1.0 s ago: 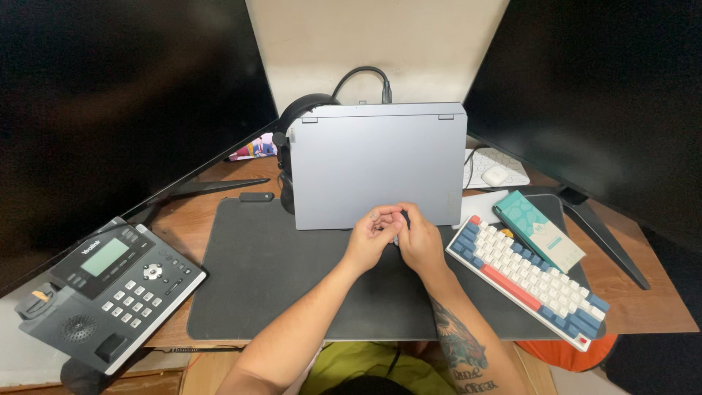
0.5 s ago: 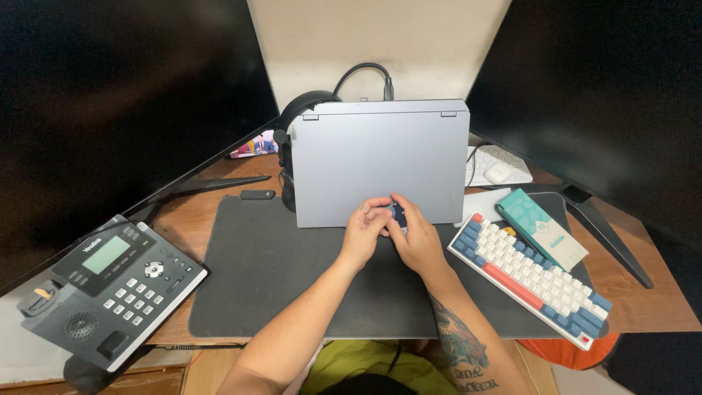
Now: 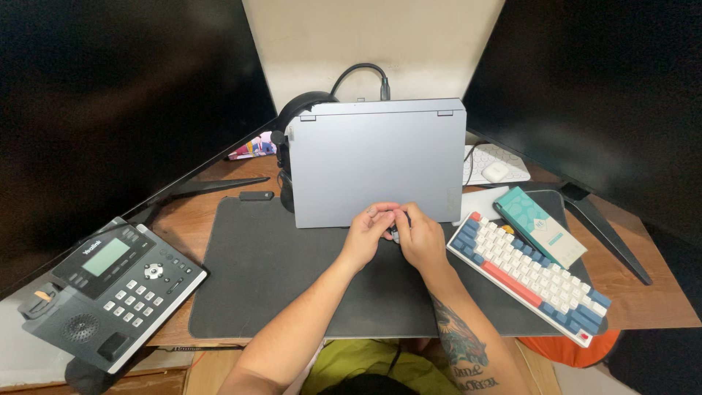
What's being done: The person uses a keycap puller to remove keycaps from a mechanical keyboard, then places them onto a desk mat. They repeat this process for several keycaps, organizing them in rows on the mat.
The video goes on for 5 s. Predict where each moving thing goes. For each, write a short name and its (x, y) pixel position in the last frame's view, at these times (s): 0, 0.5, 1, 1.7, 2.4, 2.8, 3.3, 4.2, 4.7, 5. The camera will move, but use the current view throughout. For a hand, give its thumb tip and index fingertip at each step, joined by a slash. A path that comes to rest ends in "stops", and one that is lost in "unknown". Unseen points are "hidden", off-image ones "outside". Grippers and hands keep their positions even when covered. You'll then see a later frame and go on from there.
right hand: (396, 211)/(398, 212) (406, 210)/(411, 201) (390, 216)/(393, 206) (398, 214)/(395, 205) (398, 212)/(397, 206) (404, 208)/(403, 212) (397, 212)/(397, 207) (393, 215)/(396, 209) (400, 209)/(402, 213) (387, 218)/(392, 208)

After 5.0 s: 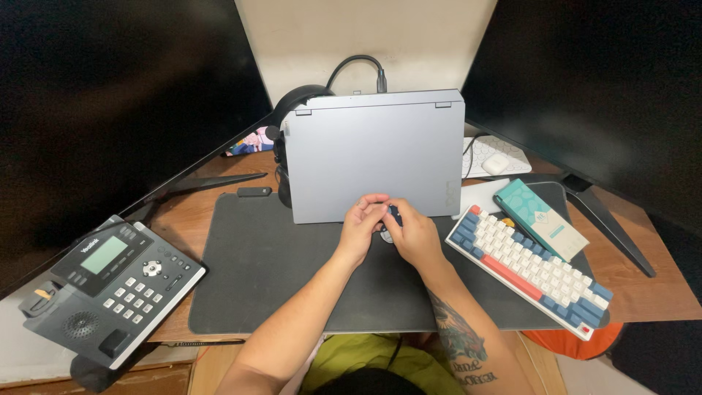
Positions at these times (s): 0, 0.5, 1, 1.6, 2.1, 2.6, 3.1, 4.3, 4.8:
white and blue mechanical keyboard: (529, 272) (529, 272) (529, 272) (529, 272) (529, 272) (529, 272) (542, 259) (522, 270) (428, 257)
small dark keycap puller: (393, 219) (393, 222) (395, 223) (411, 221) (551, 282) (640, 343) (625, 343) (611, 330) (510, 275)
blue keycap: hidden hidden (390, 213) (399, 210) (535, 262) (626, 322) (618, 321) hidden hidden
left hand: (383, 206)/(386, 198) (384, 209)/(390, 204) (383, 208)/(390, 204) (393, 208)/(396, 202) (529, 266)/(537, 255) (602, 331)/(632, 299) (601, 324)/(625, 294) (545, 314)/(554, 251) (454, 289)/(446, 231)
right hand: (384, 213)/(389, 203) (383, 214)/(393, 210) (382, 219)/(390, 205) (400, 218)/(405, 204) (536, 271)/(549, 261) (625, 333)/(640, 322) (610, 339)/(624, 323) (591, 314)/(612, 304) (492, 270)/(504, 254)

